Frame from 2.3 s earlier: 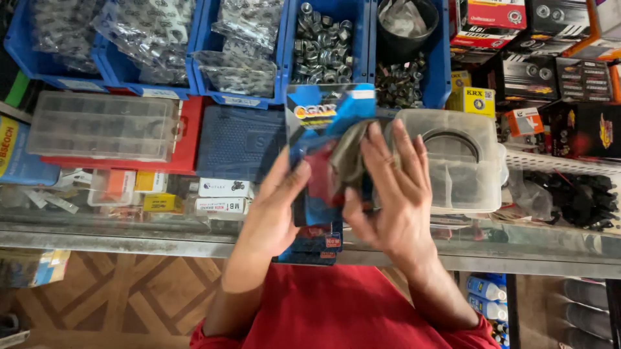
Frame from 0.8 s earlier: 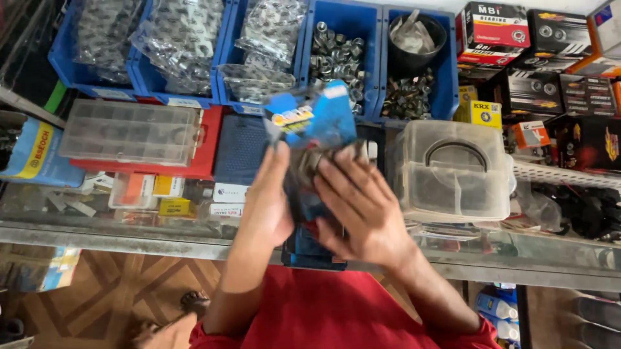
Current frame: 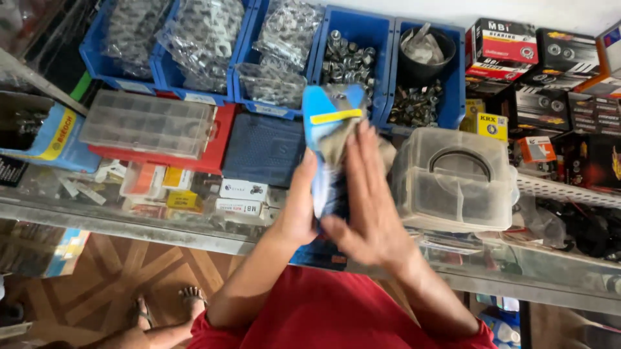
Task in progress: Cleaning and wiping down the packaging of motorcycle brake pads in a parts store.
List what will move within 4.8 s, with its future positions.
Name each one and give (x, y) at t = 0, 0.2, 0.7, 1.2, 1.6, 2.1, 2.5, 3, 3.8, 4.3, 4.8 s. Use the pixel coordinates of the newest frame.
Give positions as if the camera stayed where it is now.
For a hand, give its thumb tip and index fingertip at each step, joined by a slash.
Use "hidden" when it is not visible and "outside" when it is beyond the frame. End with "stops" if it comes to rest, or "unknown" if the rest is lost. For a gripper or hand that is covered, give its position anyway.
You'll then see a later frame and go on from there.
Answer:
blue brake pad blister pack: (333, 155) (341, 159) (339, 175) (309, 190) (317, 214) (319, 209) (274, 162) (458, 117) hidden hidden hidden
grey-brown wiping cloth: (351, 150) (351, 171) (366, 180) (337, 231) (319, 219) (322, 195) (344, 234) (494, 201) outside outside outside
left hand: (312, 155)/(347, 139) (295, 144)/(361, 125) (302, 170)/(344, 151) (281, 179)/(327, 146) (280, 175)/(353, 166) (268, 182)/(364, 156) (233, 124)/(299, 129) (451, 176)/outside unknown
right hand: (327, 219)/(347, 141) (311, 257)/(315, 175) (346, 253)/(342, 163) (311, 311)/(307, 246) (270, 300)/(292, 226) (267, 290)/(303, 209) (376, 230)/(354, 209) (448, 169)/(598, 109) unknown

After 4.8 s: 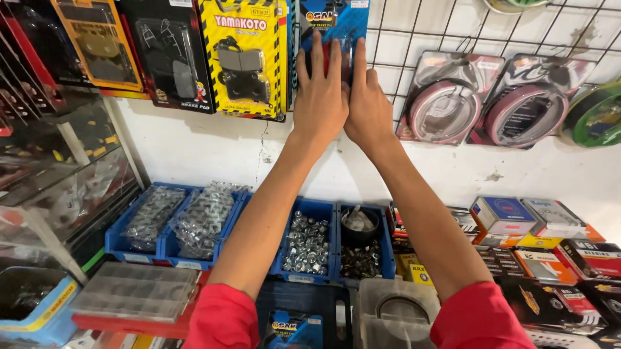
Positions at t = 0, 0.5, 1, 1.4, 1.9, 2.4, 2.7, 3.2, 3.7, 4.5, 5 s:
blue brake pad blister pack: (332, 41) (340, 85) hidden hidden hidden hidden hidden hidden hidden hidden hidden
blue brake pad blister pack: (295, 333) (295, 333) (295, 333) (285, 340) (286, 320) (290, 334) (290, 328) (295, 305) (295, 318) (292, 299) (276, 294)
grey-brown wiping cloth: (363, 162) (362, 154) (354, 334) outside outside (303, 321) (295, 333) (295, 310) (310, 279) (271, 306) (318, 321)
left hand: (338, 86)/(336, 43) (338, 134)/(338, 96) (284, 325)/(260, 331) outside (282, 337)/(275, 333) (281, 339)/(287, 325) (272, 338)/(280, 326) (274, 316)/(283, 312) (279, 339)/(285, 324) (262, 341)/(275, 314) (267, 316)/(269, 295)
right hand: (342, 86)/(363, 43) (347, 139)/(353, 118) (335, 328)/(334, 323) outside (326, 338)/(341, 311) (302, 314)/(296, 301) (316, 348)/(299, 335) (294, 345)/(286, 326) (314, 292)/(311, 275) (273, 328)/(266, 319) (316, 327)/(313, 323)

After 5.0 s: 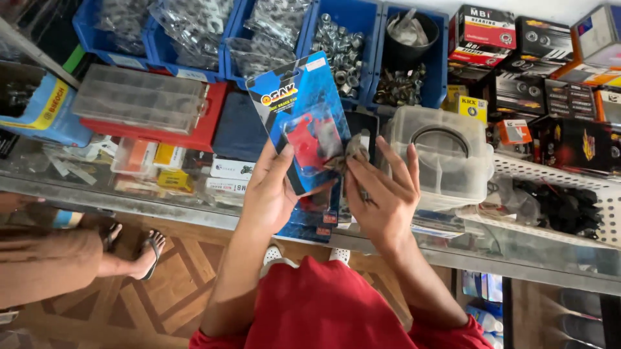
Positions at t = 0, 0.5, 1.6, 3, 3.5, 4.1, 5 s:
blue brake pad blister pack: (303, 126) (343, 167) (344, 152) (331, 137) (310, 137) (296, 150) (298, 117)
grey-brown wiping cloth: (355, 160) (356, 121) (357, 145) (350, 170) (307, 175) (330, 179) (354, 227)
left hand: (290, 149)/(293, 122) (323, 185)/(330, 162) (318, 171)/(328, 148) (374, 173)/(326, 107) (262, 138)/(314, 121) (268, 156)/(301, 131) (312, 144)/(299, 88)
right hand: (352, 167)/(348, 162) (366, 135)/(347, 124) (361, 169)/(353, 146) (347, 212)/(333, 194) (297, 242)/(315, 166) (316, 242)/(341, 174) (360, 227)/(348, 204)

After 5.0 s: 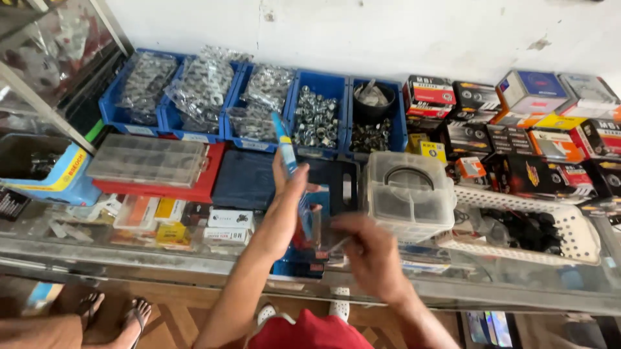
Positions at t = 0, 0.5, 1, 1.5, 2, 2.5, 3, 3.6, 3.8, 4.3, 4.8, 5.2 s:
blue brake pad blister pack: (289, 160) (336, 167) (384, 6) outside outside outside hidden hidden hidden hidden hidden hidden
blue brake pad blister pack: (309, 228) (309, 228) (309, 228) (309, 228) (309, 228) (309, 228) (309, 228) (309, 228) (306, 200) (302, 187) (343, 163) (334, 138)
grey-brown wiping cloth: (343, 244) (376, 218) (419, 64) hidden hidden hidden hidden (407, 171) (426, 179) (357, 223) (364, 210) (370, 200)
left hand: (302, 173)/(288, 143) (358, 215)/(313, 149) (363, 49)/outside outside outside outside outside (328, 243)/(271, 210) (325, 239)/(279, 202) (320, 229)/(267, 197) (357, 218)/(294, 166) (322, 179)/(319, 159)
right hand: (349, 246)/(335, 224) (354, 224)/(368, 175) (392, 65)/outside outside outside outside outside (392, 175)/(387, 134) (396, 182)/(394, 146) (346, 235)/(337, 208) (353, 188)/(346, 175) (376, 142)/(375, 133)

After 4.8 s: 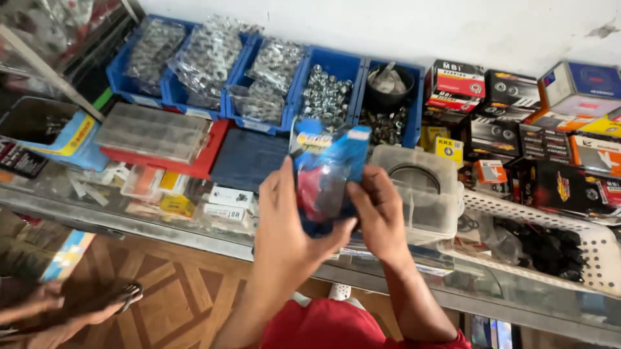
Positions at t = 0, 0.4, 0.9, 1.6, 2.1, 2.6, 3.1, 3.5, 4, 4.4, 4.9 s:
blue brake pad blister pack: (328, 179) (318, 141) (273, 105) (249, 90) (253, 97) (279, 109) (264, 108) (278, 106) (253, 75) (254, 78) (260, 86)
grey-brown wiping cloth: (360, 217) (368, 207) (316, 112) (314, 126) (318, 135) (321, 90) (337, 69) (303, 82) (287, 156) (322, 151) (346, 129)
left hand: (348, 227)/(287, 162) (320, 177)/(321, 153) (305, 148)/(312, 133) (289, 142)/(301, 118) (298, 148)/(312, 130) (303, 152)/(316, 123) (301, 156)/(316, 122) (303, 159)/(322, 126) (274, 131)/(287, 104) (285, 140)/(293, 115) (286, 142)/(299, 117)
right hand: (352, 190)/(348, 174) (385, 145)/(386, 134) (313, 144)/(294, 119) (299, 150)/(301, 127) (304, 156)/(307, 141) (317, 107)/(316, 97) (322, 88)/(321, 78) (298, 105)/(298, 100) (291, 168)/(281, 173) (322, 157)/(322, 159) (342, 155)/(338, 153)

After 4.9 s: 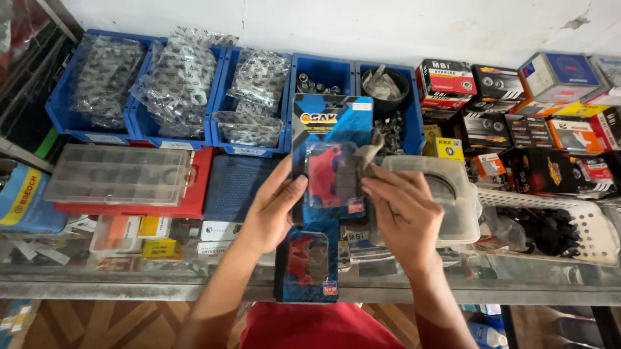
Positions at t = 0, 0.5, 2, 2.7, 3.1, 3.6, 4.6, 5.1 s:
blue brake pad blister pack: (332, 158) (349, 171) (351, 188) (317, 149) (317, 166) (333, 162) (366, 200) (362, 192)
grey-brown wiping cloth: (369, 155) (389, 145) (355, 128) (338, 163) (339, 171) (386, 170) (394, 190) (353, 158)
left hand: (306, 178)/(311, 145) (325, 195)/(339, 157) (329, 203)/(348, 183) (286, 176)/(301, 151) (286, 189)/(304, 171) (302, 174)/(293, 146) (328, 196)/(352, 184) (303, 191)/(343, 157)
right hand: (368, 183)/(365, 183) (387, 164)/(386, 160) (365, 150)/(357, 146) (344, 200)/(327, 171) (347, 204)/(337, 178) (387, 193)/(374, 166) (376, 307)/(389, 210) (345, 293)/(353, 190)

